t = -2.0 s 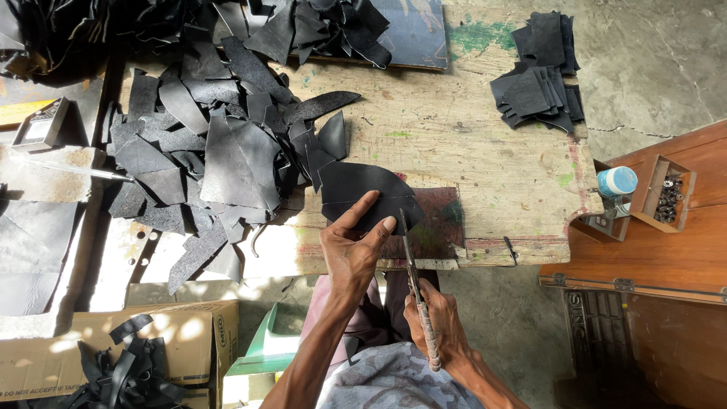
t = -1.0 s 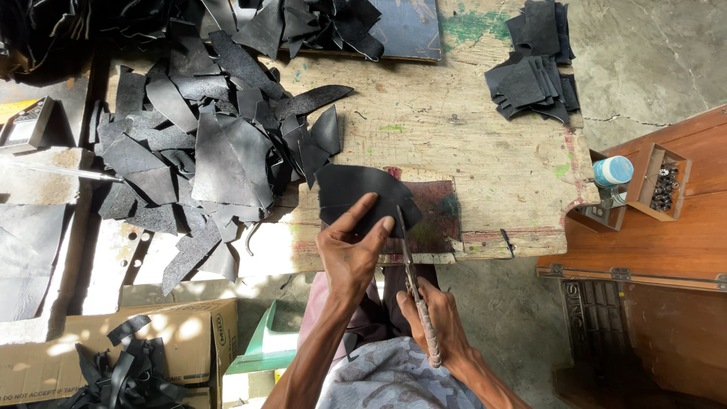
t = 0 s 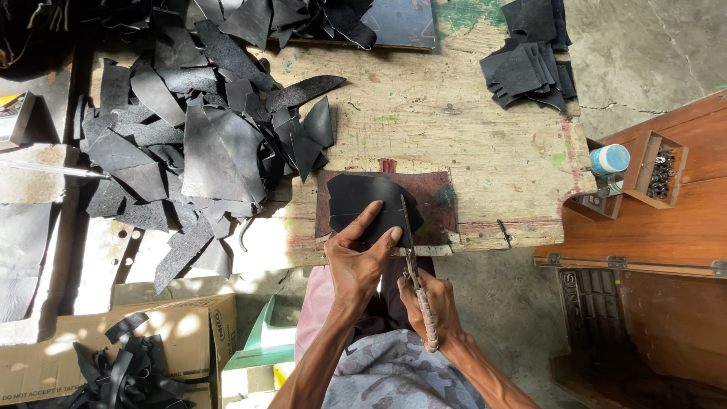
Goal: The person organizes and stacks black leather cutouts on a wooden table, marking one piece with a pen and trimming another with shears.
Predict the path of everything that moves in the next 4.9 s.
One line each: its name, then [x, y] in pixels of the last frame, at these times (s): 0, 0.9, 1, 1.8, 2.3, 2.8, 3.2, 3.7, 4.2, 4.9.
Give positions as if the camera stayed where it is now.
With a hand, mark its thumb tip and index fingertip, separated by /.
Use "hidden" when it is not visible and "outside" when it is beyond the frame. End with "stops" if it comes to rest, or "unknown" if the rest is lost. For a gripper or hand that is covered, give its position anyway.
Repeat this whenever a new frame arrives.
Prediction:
metal shears with cloth-wrapped handles: [413, 270] [496, 200] [495, 196] [484, 212] stops
seamed black leather panel: [367, 204] [350, 211] [350, 211] [371, 219] [380, 225] [387, 229] [384, 232] stops
large black leather piece: [223, 158] [223, 158] [223, 158] [223, 158] [223, 158] [223, 158] [221, 161] [297, 210] [289, 213] [289, 213]
left hand: [399, 232]/[380, 203] [391, 287]/[381, 258] [356, 243]/[343, 217] [354, 212]/[347, 203] [365, 217]/[358, 210] [368, 220]/[357, 213] [226, 170]/[182, 135] [280, 204]/[272, 192] [148, 86]/[113, 79] [272, 190]/[259, 131]
right hand: [403, 281]/[411, 295] [491, 222]/[515, 213] [489, 221]/[514, 209] [390, 267]/[388, 263] [398, 246]/[401, 226] [398, 255]/[394, 223] [393, 254]/[389, 224] stops

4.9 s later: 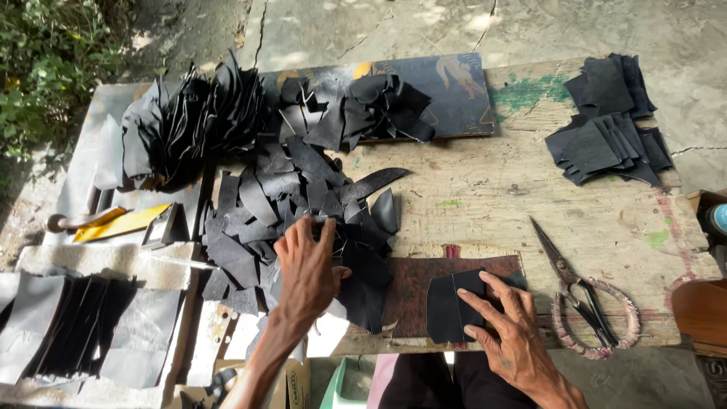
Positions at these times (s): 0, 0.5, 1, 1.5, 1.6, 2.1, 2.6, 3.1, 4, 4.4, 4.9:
angular black leather scrap: hidden [326, 107] [379, 192] [464, 262] [456, 263] [452, 271] [454, 290] [450, 283] [431, 103] hidden hidden
left hand: [346, 267]/[333, 219] [336, 123]/[327, 105] [387, 191]/[399, 173] [461, 273]/[459, 252] [456, 271]/[455, 255] [440, 294]/[443, 255] [440, 319]/[455, 282] [429, 309]/[450, 276] [317, 131]/[300, 122] [318, 132]/[306, 122] [368, 91]/[354, 106]
right hand: [467, 329]/[461, 295] [470, 332]/[464, 296] [485, 319]/[481, 285] [496, 247]/[507, 244] [491, 253]/[498, 247] [487, 282]/[489, 271] [487, 309]/[482, 298] [477, 300]/[466, 275] [440, 105]/[437, 86] [383, 105]/[391, 107] [434, 103]/[435, 97]

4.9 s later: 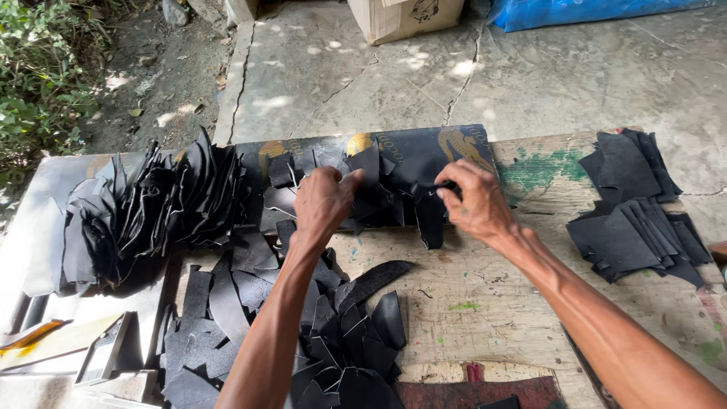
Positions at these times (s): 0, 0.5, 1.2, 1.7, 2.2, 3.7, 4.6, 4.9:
pointed black leather scrap: hidden hidden hidden hidden hidden [363, 219] [465, 389] [478, 391]
flared black leather scrap: [363, 168] [306, 148] hidden hidden hidden hidden hidden hidden
broad black leather scrap: hidden hidden [359, 191] [436, 166] [450, 189] [450, 191] hidden hidden
left hand: [362, 178]/[345, 192] [295, 164]/[291, 159] [307, 196]/[305, 186] [314, 184]/[309, 179] [352, 166]/[359, 159] [368, 190]/[347, 168] [454, 399]/[450, 379] [466, 389]/[461, 368]
right hand: [437, 193]/[438, 187] [436, 200]/[433, 192] [371, 197]/[358, 167] [444, 148]/[442, 143] [460, 181]/[460, 170] [469, 201]/[463, 189] outside outside

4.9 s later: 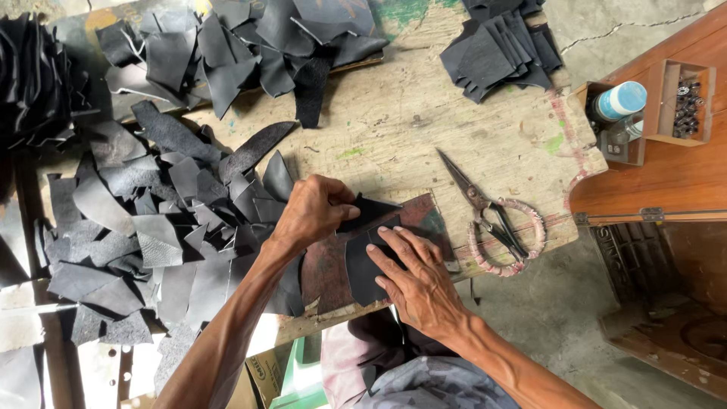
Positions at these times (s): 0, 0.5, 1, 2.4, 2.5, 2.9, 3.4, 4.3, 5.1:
pointed black leather scrap: [368, 211] [369, 220] [369, 224] [369, 226] [369, 226] [370, 225] [369, 222] [364, 224] [358, 228]
left hand: [356, 211]/[352, 198] [343, 229]/[342, 227] [338, 236]/[346, 214] [354, 247]/[346, 224] [355, 247]/[347, 222] [358, 243]/[351, 224] [357, 247]/[345, 232] [340, 227]/[347, 196] [333, 238]/[336, 225]
right hand: [382, 280]/[371, 248] [379, 282]/[370, 250] [379, 285]/[370, 251] [392, 294]/[387, 274] [390, 295]/[386, 272] [386, 303]/[381, 272] [383, 302]/[380, 270] [377, 288]/[373, 265] [374, 287]/[361, 252]

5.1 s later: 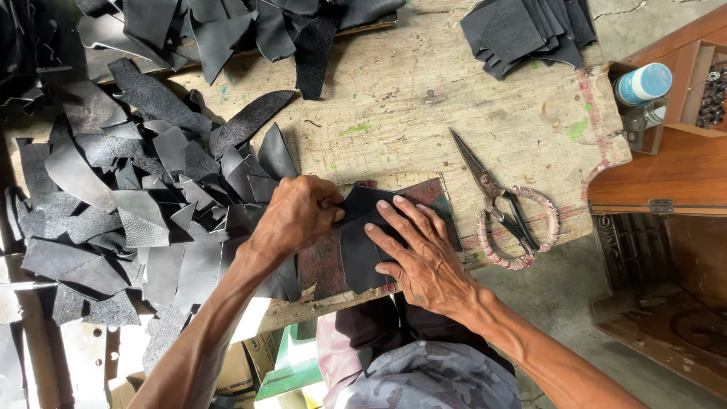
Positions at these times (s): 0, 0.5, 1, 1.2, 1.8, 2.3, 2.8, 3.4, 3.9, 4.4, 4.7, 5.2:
pointed black leather scrap: [362, 201] [365, 204] [367, 197] [363, 190] [339, 44] stops
left hand: [336, 212]/[340, 198] [346, 213]/[335, 213] [346, 209]/[338, 199] [342, 204]/[337, 190] outside outside outside outside outside outside outside outside
right hand: [379, 267]/[367, 230] [379, 265]/[362, 229] [383, 259]/[364, 222] [380, 255]/[363, 215] [379, 253]/[364, 215] [377, 251]/[365, 221] [373, 253]/[363, 221] stops

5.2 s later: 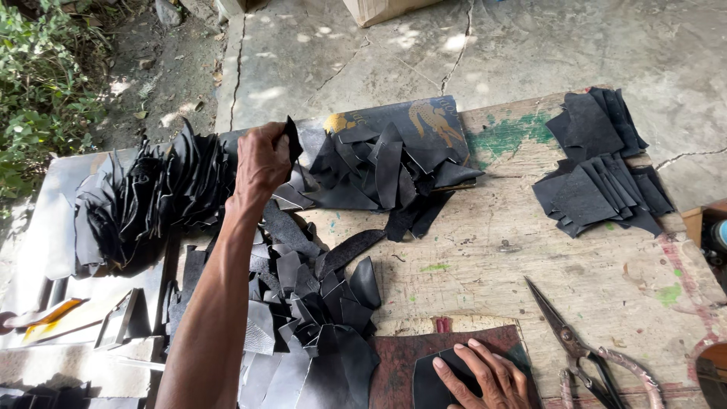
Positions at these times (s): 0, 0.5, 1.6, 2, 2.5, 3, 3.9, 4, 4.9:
notched black leather scrap: hidden hidden hidden hidden [351, 141] [324, 113] [307, 157] [307, 154] [317, 130]
left hand: [285, 136]/[294, 136] [308, 131]/[303, 127] [264, 146]/[254, 141] [264, 169]/[259, 166] [359, 167]/[338, 136] [317, 128]/[313, 110] [289, 151]/[294, 134] [289, 154]/[290, 133] [303, 149]/[309, 138]
right hand: [451, 400]/[440, 364] [451, 397]/[442, 363] [450, 399]/[440, 363] [446, 390]/[441, 360] [451, 383]/[441, 362] [446, 393]/[440, 361] [450, 398]/[441, 363] stops

